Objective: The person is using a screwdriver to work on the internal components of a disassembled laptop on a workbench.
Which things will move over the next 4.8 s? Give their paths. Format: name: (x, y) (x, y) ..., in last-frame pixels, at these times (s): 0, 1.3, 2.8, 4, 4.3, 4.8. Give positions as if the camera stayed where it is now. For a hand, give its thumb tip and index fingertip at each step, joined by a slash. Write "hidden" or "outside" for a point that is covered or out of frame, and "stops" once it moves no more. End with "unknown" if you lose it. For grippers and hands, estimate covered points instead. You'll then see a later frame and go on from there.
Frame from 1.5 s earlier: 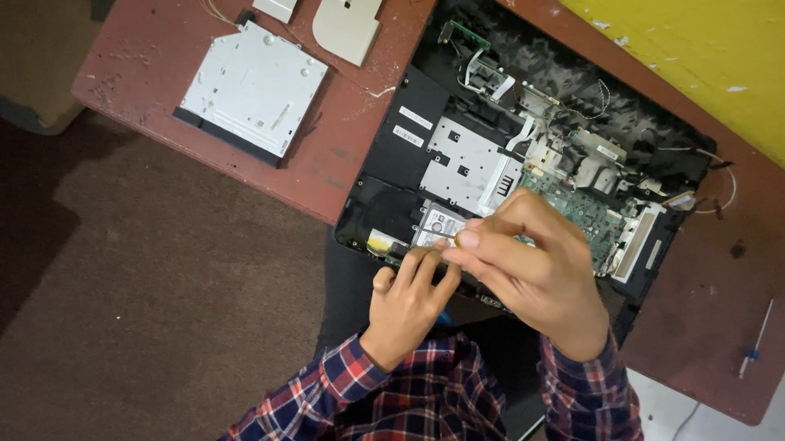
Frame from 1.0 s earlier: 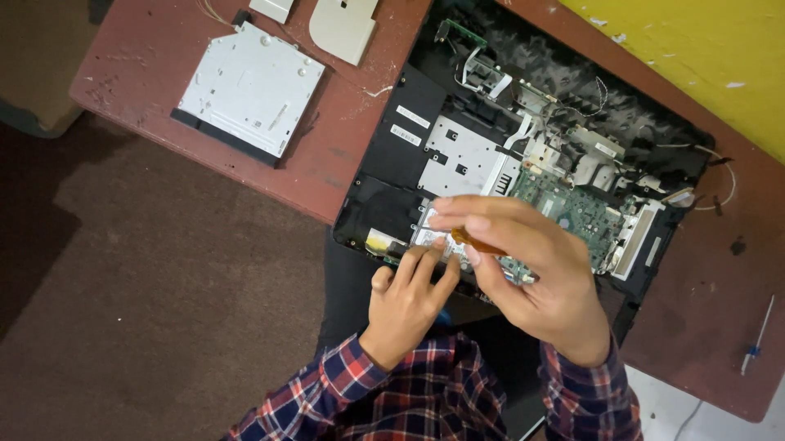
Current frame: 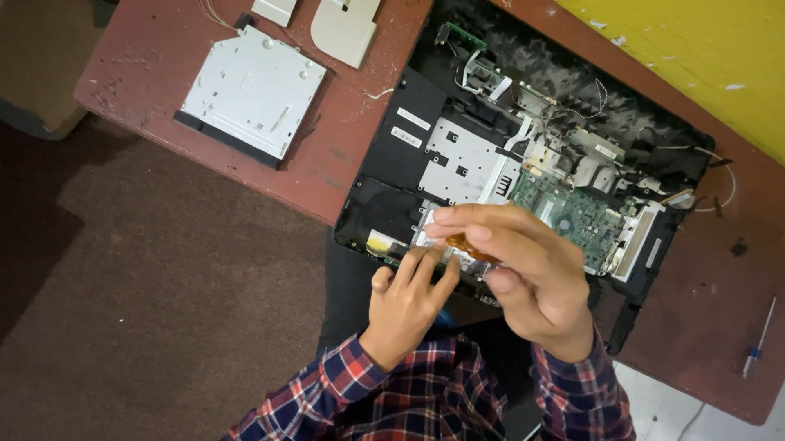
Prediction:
amber-handled screwdriver: (459, 243) (472, 243) (469, 253) (456, 253) (451, 259) (444, 247)
right hand: (495, 273)/(469, 225) (455, 250)/(477, 225) (461, 267)/(490, 241) (460, 265)/(469, 236) (432, 266)/(452, 241) (457, 259)/(451, 232)

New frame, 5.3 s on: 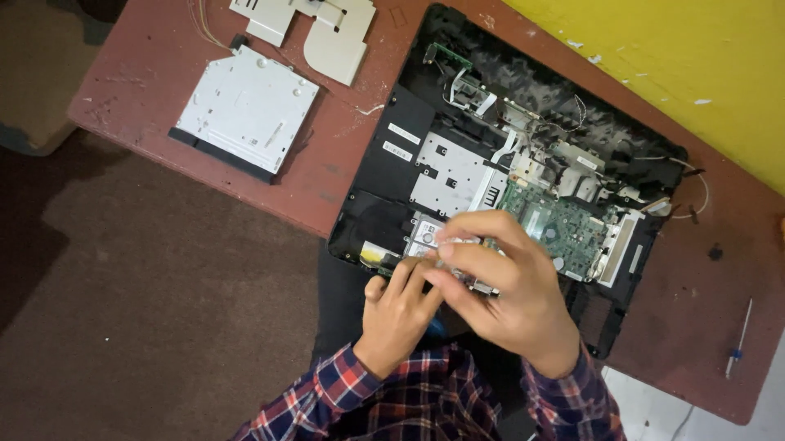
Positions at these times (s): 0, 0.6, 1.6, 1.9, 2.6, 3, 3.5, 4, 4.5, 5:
amber-handled screwdriver: (439, 255) (436, 262) (448, 266) (431, 255) (434, 255) (448, 262) (451, 251) (460, 258) (466, 247) (439, 253)
right hand: (435, 270)/(446, 252) (418, 276)/(452, 280) (436, 275)/(453, 243) (430, 267)/(436, 244) (430, 268)/(444, 252) (461, 286)/(448, 240) (451, 269)/(461, 233) (473, 269)/(471, 249) (478, 265)/(488, 230) (438, 277)/(446, 244)

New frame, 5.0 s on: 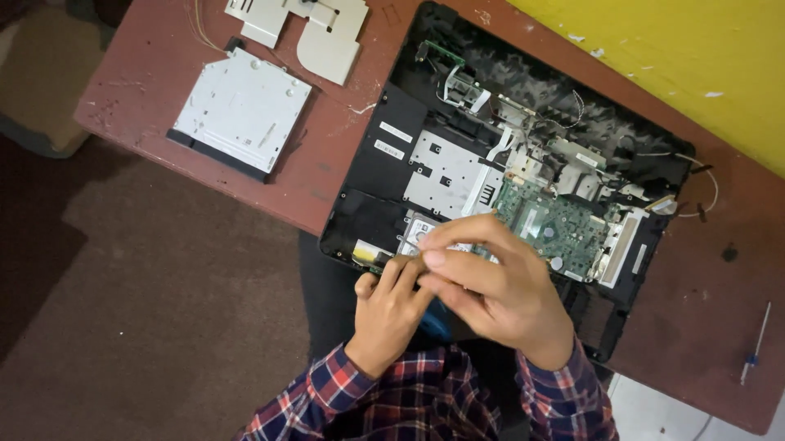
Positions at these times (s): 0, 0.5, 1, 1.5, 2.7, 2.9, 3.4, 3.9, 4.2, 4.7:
amber-handled screwdriver: (426, 257) (434, 266) (442, 249) (455, 257) (446, 253) (443, 262) (453, 258) (435, 272) (418, 270) (405, 271)
left hand: (418, 271)/(430, 280) (412, 270)/(428, 276) (423, 268)/(437, 270) (422, 269)/(437, 270) (413, 268)/(430, 271) (412, 273)/(430, 276) (418, 269)/(430, 271) (415, 269)/(433, 273) (428, 275)/(427, 282) (416, 276)/(418, 292)
right hand: (426, 282)/(430, 249) (424, 266)/(429, 246) (437, 261)/(445, 235) (459, 267)/(463, 242) (447, 265)/(454, 233) (443, 269)/(450, 248) (451, 266)/(460, 246) (427, 266)/(436, 247) (411, 275)/(406, 266) (417, 281)/(398, 279)

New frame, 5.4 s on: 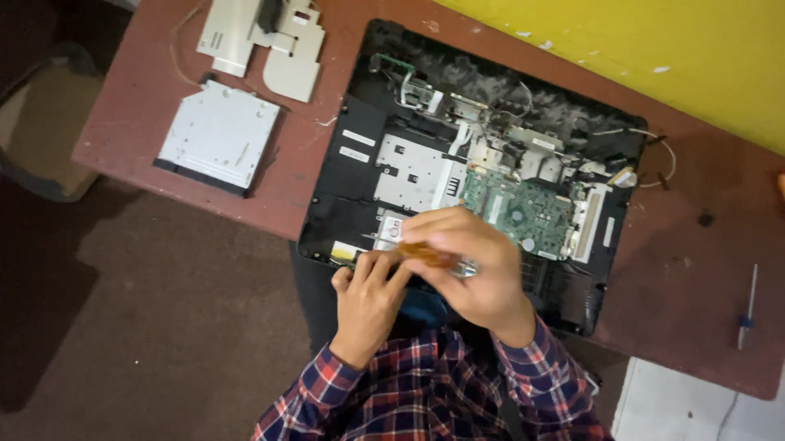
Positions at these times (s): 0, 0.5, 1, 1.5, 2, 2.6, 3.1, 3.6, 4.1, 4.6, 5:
amber-handled screwdriver: (415, 250) (620, 261) (661, 283) (666, 276) (643, 276) (650, 252) (666, 285) (641, 290) (640, 278) stops
left hand: (407, 275)/(407, 274) (388, 274)/(418, 258) (394, 279)/(415, 255) (405, 281)/(414, 260) (419, 288)/(427, 260) (433, 283)/(424, 252) (257, 152)/(192, 128) (260, 150)/(159, 119) (259, 134)/(185, 116) (257, 131)/(188, 115) (264, 132)/(191, 115)
right hand: (405, 266)/(423, 236) (636, 272)/(681, 276) (687, 305)/(698, 314) (670, 306)/(684, 313) (649, 298)/(656, 303) (645, 280)/(653, 290) (655, 314)/(665, 326) (634, 309)/(649, 327) (621, 309)/(635, 318) (618, 305)/(633, 312) (619, 306)/(636, 312)

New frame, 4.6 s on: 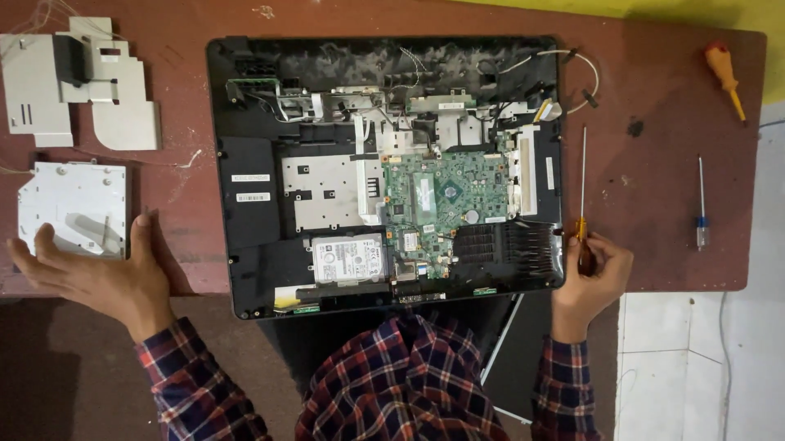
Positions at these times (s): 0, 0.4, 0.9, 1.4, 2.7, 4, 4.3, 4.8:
metal shield plate with black block: (77, 85) (77, 85) (77, 85) (77, 85) (80, 62) (374, 228) (393, 225) (237, 182)
left hand: (139, 204)/(48, 223) (144, 204)/(53, 221) (143, 205)/(50, 223) (139, 207)/(55, 225) (70, 44)/(30, 19) (365, 220)/(330, 185) (390, 229)/(359, 191) (91, 284)/(93, 263)
right hand: (575, 239)/(591, 243) (576, 241)/(592, 242) (580, 244)/(595, 243) (586, 249)/(598, 245) (584, 252)/(604, 240) (492, 276)/(495, 218) (474, 251)/(480, 215) (317, 202)/(326, 157)

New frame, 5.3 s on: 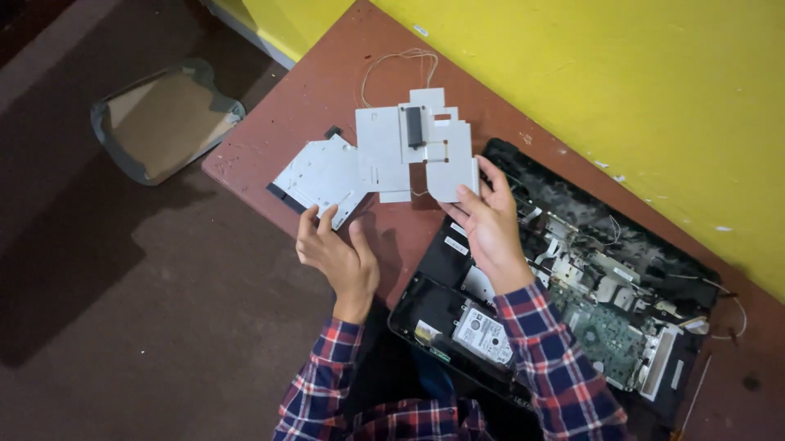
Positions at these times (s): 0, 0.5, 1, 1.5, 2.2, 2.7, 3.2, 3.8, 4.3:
metal shield plate with black block: (415, 148) (503, 205) (635, 299) (683, 372) (710, 379) (667, 377) (621, 382) (572, 364) (573, 385)
left hand: (353, 222)/(335, 208) (364, 216)/(340, 204) (398, 212)/(359, 199) (404, 215)/(359, 206) (403, 237)/(371, 225) (537, 345)/(513, 309) (609, 409)/(591, 329) (531, 361)/(516, 306) (527, 379)/(517, 325)
right hand: (461, 189)/(478, 160) (561, 269)/(585, 228) (678, 382)/(711, 356) outside/(730, 438) outside outside/(723, 438) outside/(680, 431) (607, 436)/(626, 398) (585, 411)/(613, 379)

